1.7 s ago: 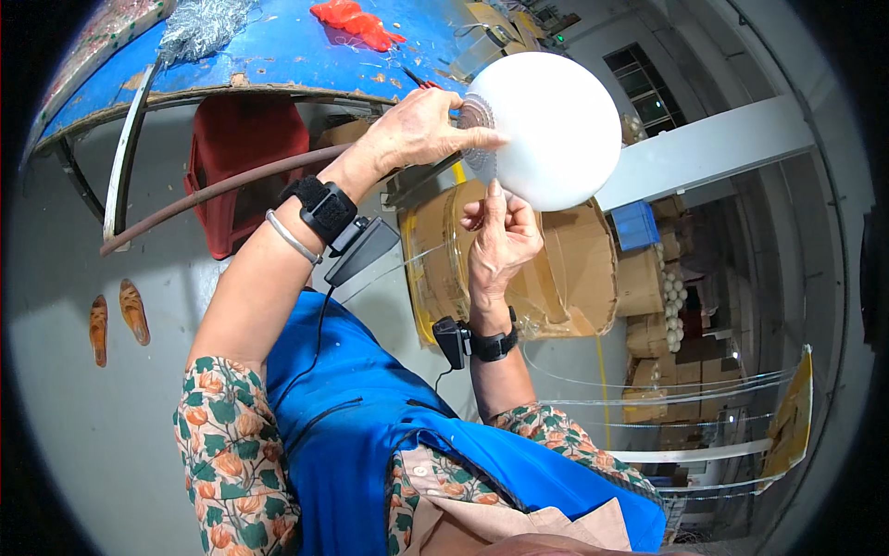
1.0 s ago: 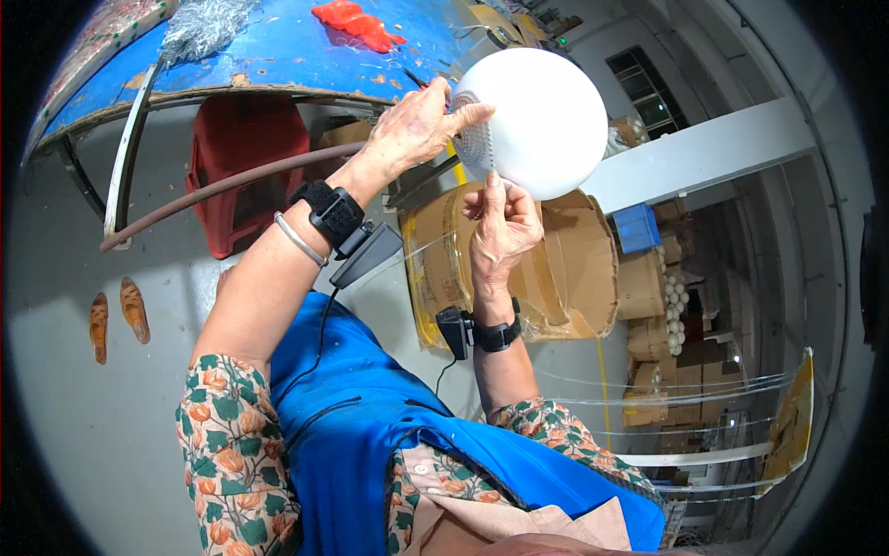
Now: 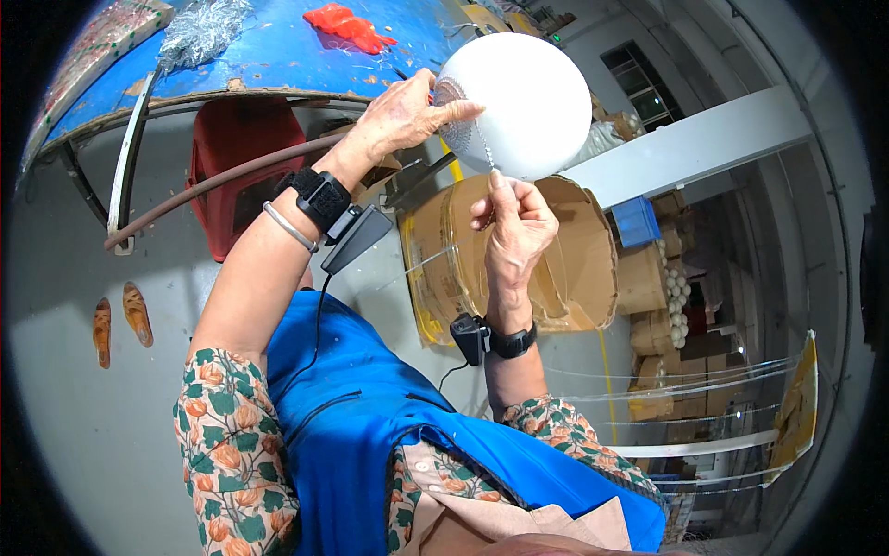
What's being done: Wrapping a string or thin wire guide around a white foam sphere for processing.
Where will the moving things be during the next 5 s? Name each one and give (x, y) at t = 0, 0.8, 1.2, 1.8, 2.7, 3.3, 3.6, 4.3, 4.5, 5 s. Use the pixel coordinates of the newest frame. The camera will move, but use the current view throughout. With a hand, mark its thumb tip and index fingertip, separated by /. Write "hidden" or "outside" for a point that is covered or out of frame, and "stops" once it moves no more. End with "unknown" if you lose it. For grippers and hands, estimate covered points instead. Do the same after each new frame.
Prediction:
white foam sphere: (514, 107) (517, 116) (527, 113) (518, 112) (515, 120) (519, 119) (521, 130) (518, 118) (510, 121) (518, 129)
left hand: (471, 107)/(434, 95) (478, 106)/(415, 95) (489, 101)/(442, 107) (485, 120)/(430, 100) (484, 122)/(430, 92) (488, 107)/(441, 82) (486, 112)/(445, 100) (485, 110)/(434, 96) (478, 111)/(425, 95) (485, 107)/(434, 100)
right hand: (495, 176)/(487, 186) (487, 166)/(478, 181) (490, 161)/(480, 177) (494, 167)/(482, 182) (494, 165)/(484, 176) (495, 172)/(483, 184) (495, 170)/(481, 183) (509, 179)/(497, 191) (517, 175)/(507, 186) (501, 180)/(490, 190)

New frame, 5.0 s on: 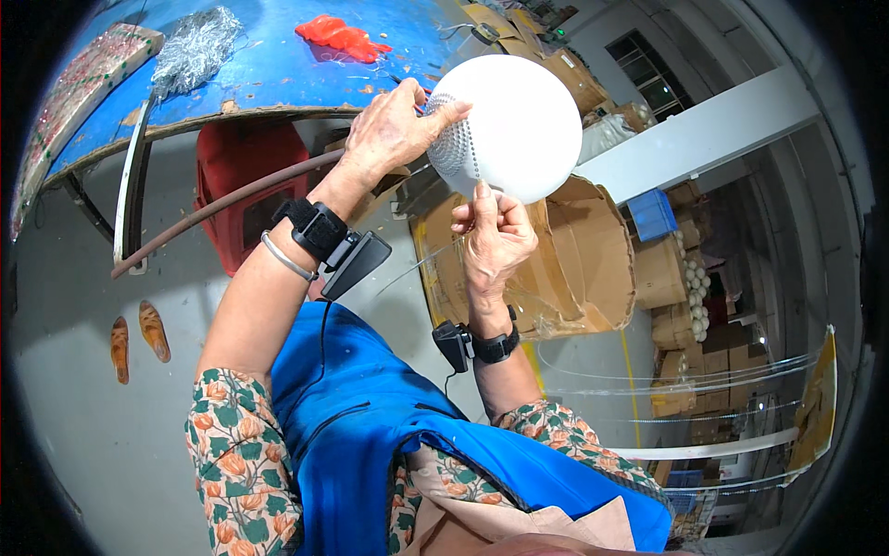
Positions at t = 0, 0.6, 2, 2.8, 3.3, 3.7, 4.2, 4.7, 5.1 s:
white foam sphere: (504, 131) (503, 133) (505, 138) (500, 135) (509, 144) (510, 139) (506, 134) (516, 137) (519, 143)
left hand: (466, 112)/(417, 109) (467, 118)/(422, 117) (471, 117)/(427, 115) (465, 140)/(424, 110) (477, 134)/(428, 111) (481, 160)/(428, 126) (460, 117)/(420, 119) (470, 118)/(426, 116) (473, 122)/(436, 128)

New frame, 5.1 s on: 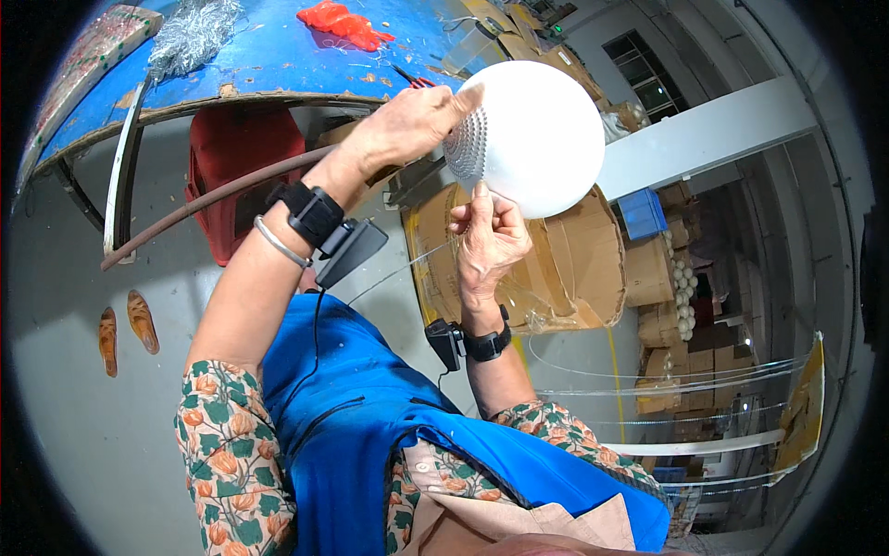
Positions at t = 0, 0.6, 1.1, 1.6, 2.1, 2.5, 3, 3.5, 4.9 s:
white foam sphere: (526, 139) (515, 123) (524, 127) (525, 132) (521, 120) (524, 122) (524, 122) (520, 112) (510, 105)
left hand: (482, 116)/(442, 119) (470, 119)/(436, 85) (479, 108)/(441, 93) (487, 141)/(438, 119) (483, 109)/(438, 102) (481, 103)/(444, 100) (479, 108)/(440, 111) (470, 99)/(431, 101) (468, 100)/(426, 99)

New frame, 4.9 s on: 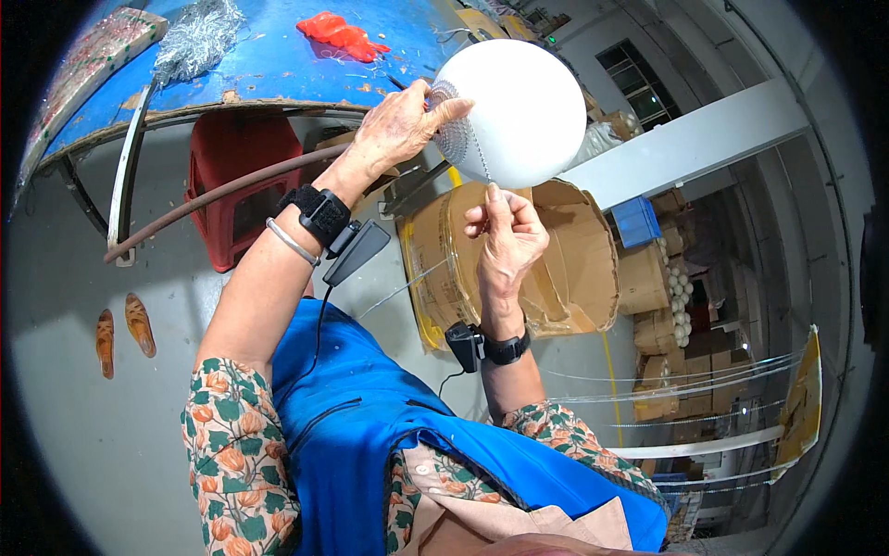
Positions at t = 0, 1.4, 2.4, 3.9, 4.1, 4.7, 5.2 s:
white foam sphere: (508, 114) (510, 119) (502, 117) (508, 125) (507, 126) (511, 128) (506, 133)
left hand: (469, 109)/(427, 108) (482, 120)/(428, 103) (472, 121)/(424, 112) (481, 113)/(429, 105) (481, 130)/(430, 108) (487, 116)/(433, 102) (483, 130)/(427, 106)
right hand: (498, 189)/(489, 197) (488, 174)/(478, 186) (484, 173)/(473, 187) (483, 171)/(471, 186) (486, 171)/(473, 185) (489, 174)/(475, 191) (489, 180)/(477, 196)

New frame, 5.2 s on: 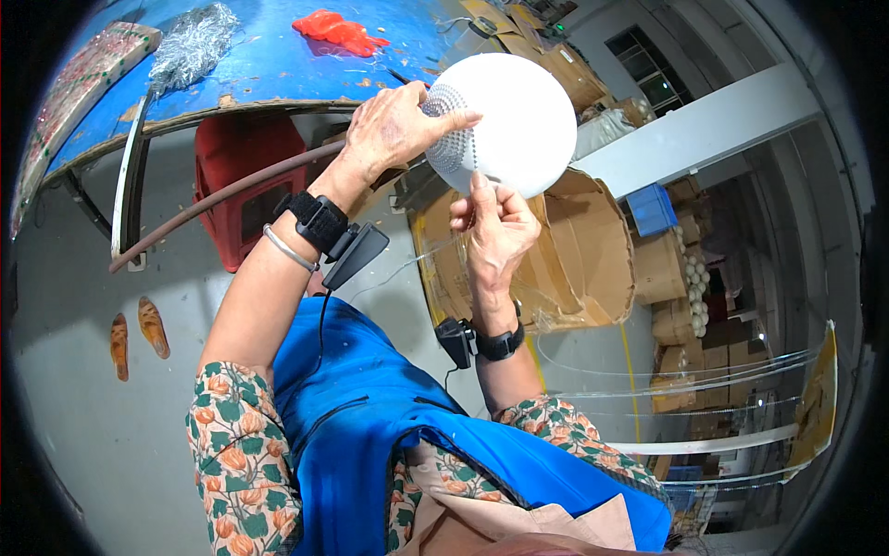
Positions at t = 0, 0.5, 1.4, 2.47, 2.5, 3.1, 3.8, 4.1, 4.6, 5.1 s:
white foam sphere: (500, 126) (505, 129) (507, 130) (508, 125) (507, 126) (514, 132) (519, 131) (516, 120) stops
silver beaded string: (476, 165) (477, 160) (481, 170) (478, 175) (479, 175) (479, 176) (480, 173) (473, 184) (483, 172) (488, 173)
left hand: (474, 124)/(419, 102) (480, 114)/(432, 94) (476, 115)/(425, 97) (474, 117)/(421, 103) (474, 115)/(421, 104) (484, 119)/(432, 98) (483, 153)/(443, 94) (470, 114)/(429, 83) (477, 105)/(433, 96) (480, 103)/(436, 98)
right hand: (482, 176)/(471, 193) (479, 170)/(468, 186) (486, 180)/(476, 193) (485, 190)/(476, 200) (484, 190)/(476, 200) (482, 183)/(471, 202) (482, 181)/(468, 196) (469, 197)/(459, 212) (487, 185)/(476, 198) (490, 184)/(480, 196)

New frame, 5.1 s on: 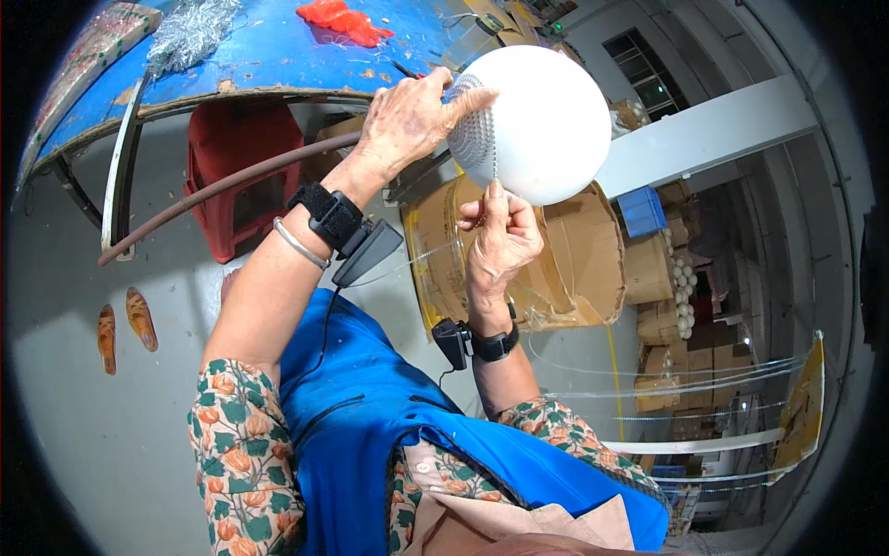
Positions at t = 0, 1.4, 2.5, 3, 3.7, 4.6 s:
white foam sphere: (529, 125) (530, 128) (528, 123) (533, 120) (524, 110) (515, 108)
silver beaded string: (496, 174) (496, 176) (493, 167) (497, 153) (495, 165) (491, 167)
left hand: (493, 103)/(445, 94) (481, 86)/(438, 105) (492, 107)/(434, 106) (492, 96)/(446, 90) (490, 106)/(436, 79) (484, 114)/(433, 94)
right hand: (498, 185)/(486, 196) (499, 187)/(488, 200) (494, 179)/(482, 191) (501, 166)/(485, 183) (499, 178)/(488, 192) (496, 179)/(487, 192)

